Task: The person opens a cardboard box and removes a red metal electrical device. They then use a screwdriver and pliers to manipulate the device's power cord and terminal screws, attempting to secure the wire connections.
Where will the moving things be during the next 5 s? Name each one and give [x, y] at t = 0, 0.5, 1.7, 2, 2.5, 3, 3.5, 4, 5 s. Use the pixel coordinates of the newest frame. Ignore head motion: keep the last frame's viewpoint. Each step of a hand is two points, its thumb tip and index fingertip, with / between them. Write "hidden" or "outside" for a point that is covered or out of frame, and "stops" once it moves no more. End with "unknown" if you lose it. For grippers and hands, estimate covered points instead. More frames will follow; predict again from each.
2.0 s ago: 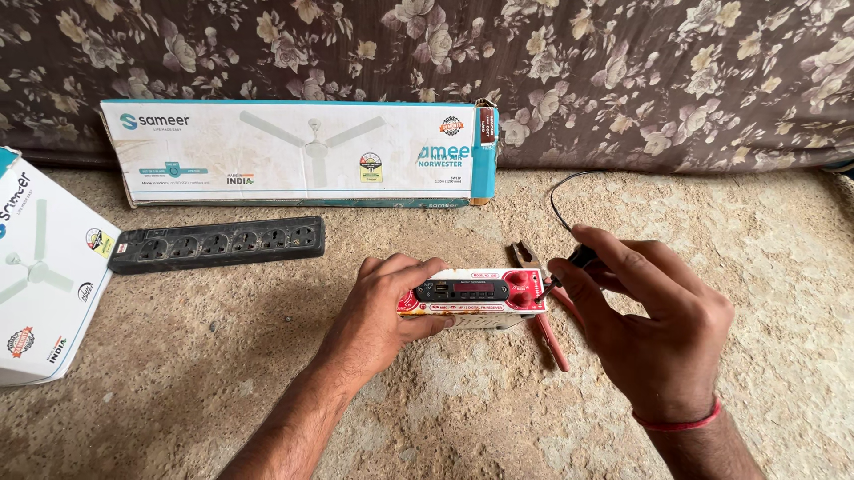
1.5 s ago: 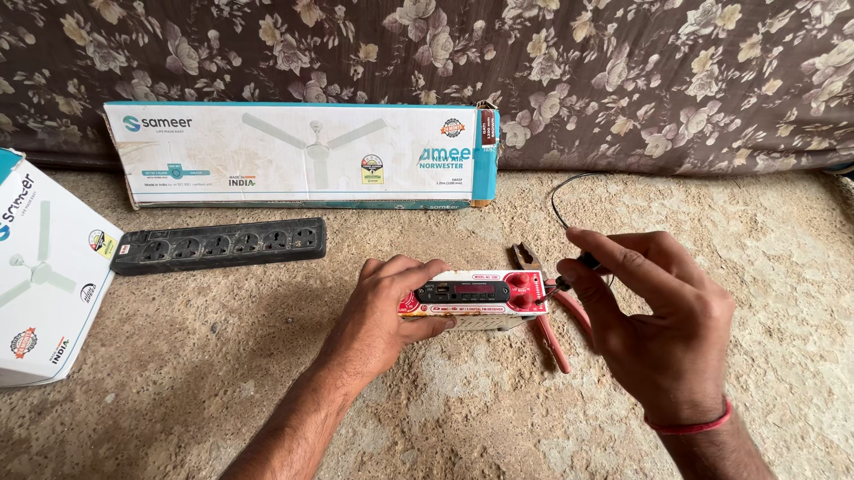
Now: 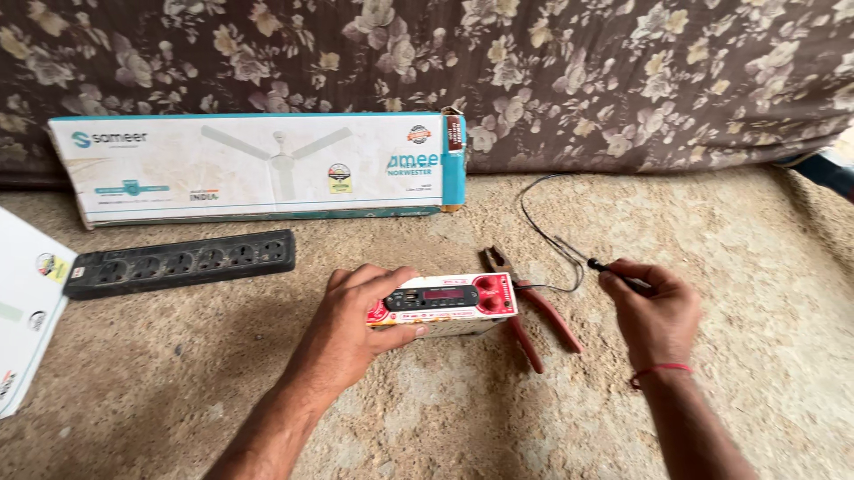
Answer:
black-handled screwdriver: [614, 272] [609, 304] hidden hidden hidden [592, 297] stops
red-handled pliers: [515, 287] [515, 287] [534, 285] [557, 292] [566, 283] [599, 269] [551, 316] [575, 316] [578, 303]
right hand: [606, 277]/[613, 268] [595, 309]/[600, 298] [565, 309]/[569, 308] [586, 302]/[596, 291] [562, 267]/[560, 261] [664, 242]/[667, 243] [640, 279]/[634, 260] [604, 278]/[589, 260] [620, 281]/[593, 276]

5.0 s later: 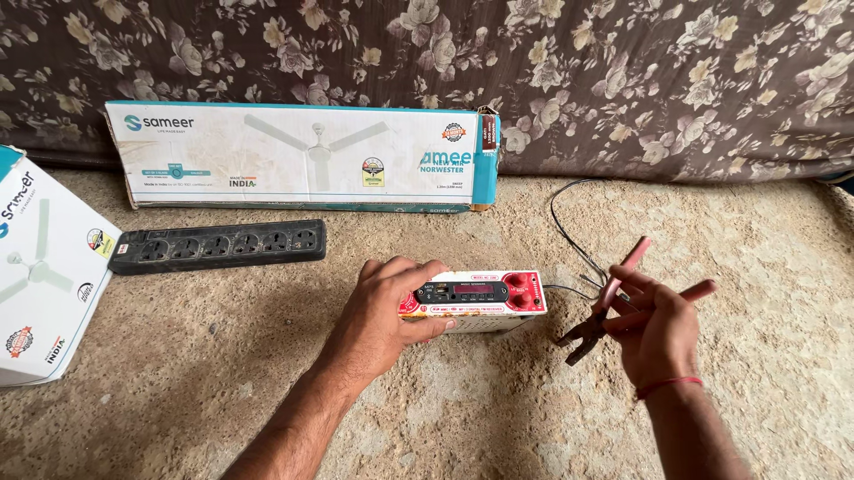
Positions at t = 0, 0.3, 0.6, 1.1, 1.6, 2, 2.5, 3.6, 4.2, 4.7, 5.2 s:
red-handled pliers: [608, 312] [612, 316] [620, 325] [639, 286] [612, 280] [606, 285] [606, 285] [608, 283] [589, 289] [581, 291] [592, 286]
right hand: [651, 292]/[622, 285] [657, 298]/[624, 278] [688, 306]/[644, 295] [707, 273]/[667, 240] [675, 272]/[652, 227] [651, 277]/[653, 256] [657, 274]/[635, 224] [662, 271]/[643, 226] [616, 283]/[610, 266] [621, 256]/[606, 272] [628, 268]/[618, 218]

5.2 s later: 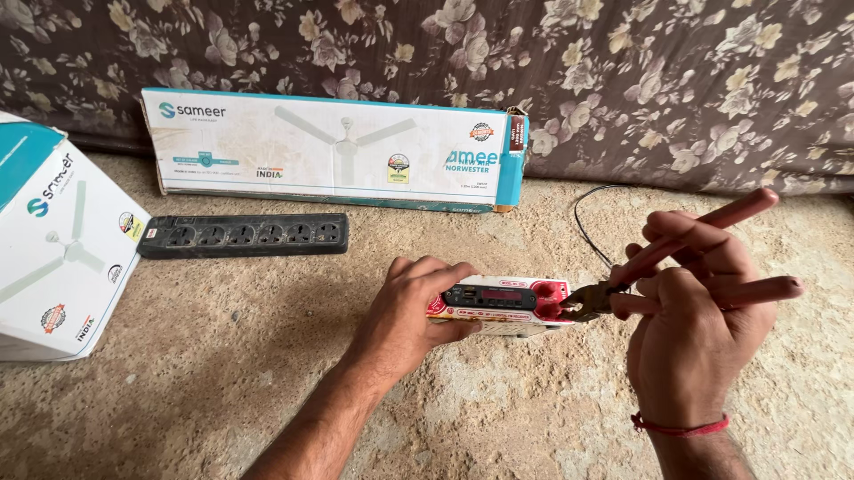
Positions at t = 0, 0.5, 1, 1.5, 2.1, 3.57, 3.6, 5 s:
red-handled pliers: [630, 289] [630, 299] [650, 300] [645, 296] [620, 307] [630, 300] stops
right hand: [669, 272]/[660, 221] [681, 286]/[687, 263] [709, 271]/[720, 282] [701, 286]/[711, 197] [658, 289]/[656, 254] [686, 296]/[695, 222] [683, 297]/[692, 224] [678, 290]/[683, 219]

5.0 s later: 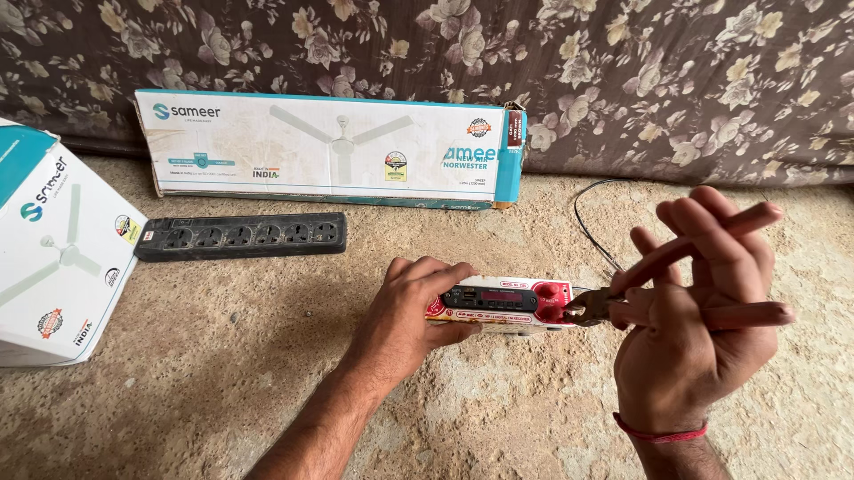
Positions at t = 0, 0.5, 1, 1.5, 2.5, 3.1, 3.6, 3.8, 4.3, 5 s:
red-handled pliers: [626, 297] [628, 297] [614, 296] [624, 296] [625, 298] [624, 289] [628, 302] [630, 298] [645, 292] [625, 298]
right hand: [676, 289]/[680, 216] [679, 272]/[687, 269] [649, 291]/[629, 287] [672, 281]/[678, 202] [686, 281]/[695, 262] [682, 277]/[663, 235] [687, 286]/[698, 254] [680, 285]/[694, 273] [711, 282]/[713, 197] [677, 271]/[688, 233]

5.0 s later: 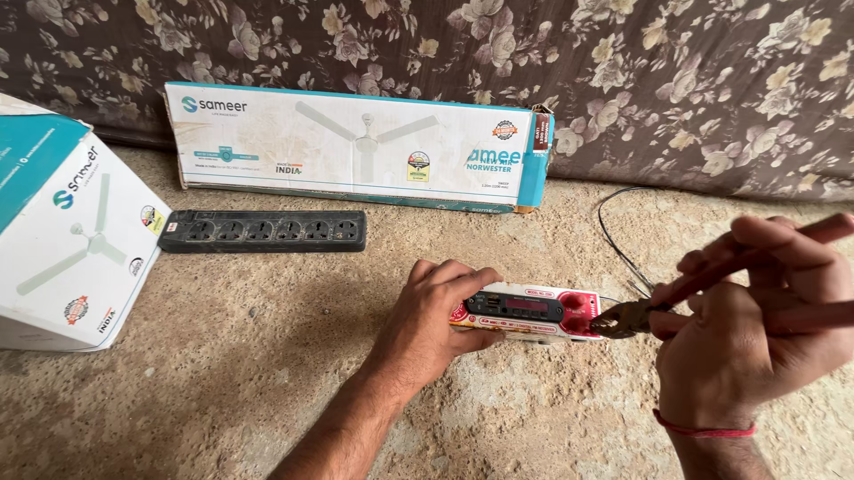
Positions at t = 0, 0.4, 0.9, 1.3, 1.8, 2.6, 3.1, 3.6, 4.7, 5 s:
red-handled pliers: [666, 311] [678, 315] [697, 302] [660, 307] [627, 320] [653, 310] [638, 325] [629, 331] stops
right hand: [724, 285]/[740, 246] [742, 280]/[783, 286] [747, 294]/[786, 205] [709, 298]/[744, 230] [693, 316]/[742, 296] [731, 294]/[722, 241] [728, 317]/[757, 242] [701, 314]/[734, 281] [728, 319]/[763, 237] [691, 319]/[716, 307]

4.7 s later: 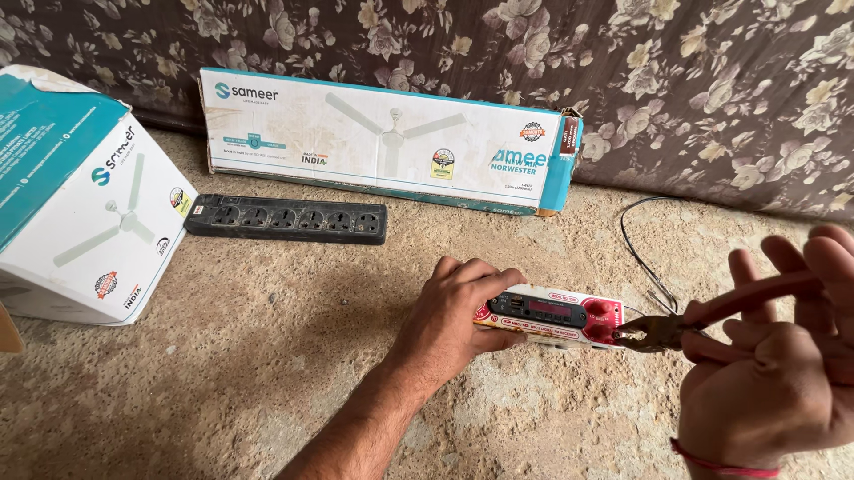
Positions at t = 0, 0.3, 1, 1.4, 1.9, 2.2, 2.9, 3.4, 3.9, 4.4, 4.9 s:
red-handled pliers: [698, 331] [686, 335] [699, 327] [683, 341] [676, 337] [698, 329] [757, 366] [661, 403] stops
right hand: [770, 331]/[815, 248] [729, 329]/[758, 318] [762, 340]/[796, 247] [727, 336]/[747, 329] [727, 363]/[756, 354] [775, 336]/[806, 244] [822, 315]/[825, 287] [637, 323]/[645, 339] [640, 318]/[642, 320] [623, 344]/[619, 330] [639, 329]/[635, 324]

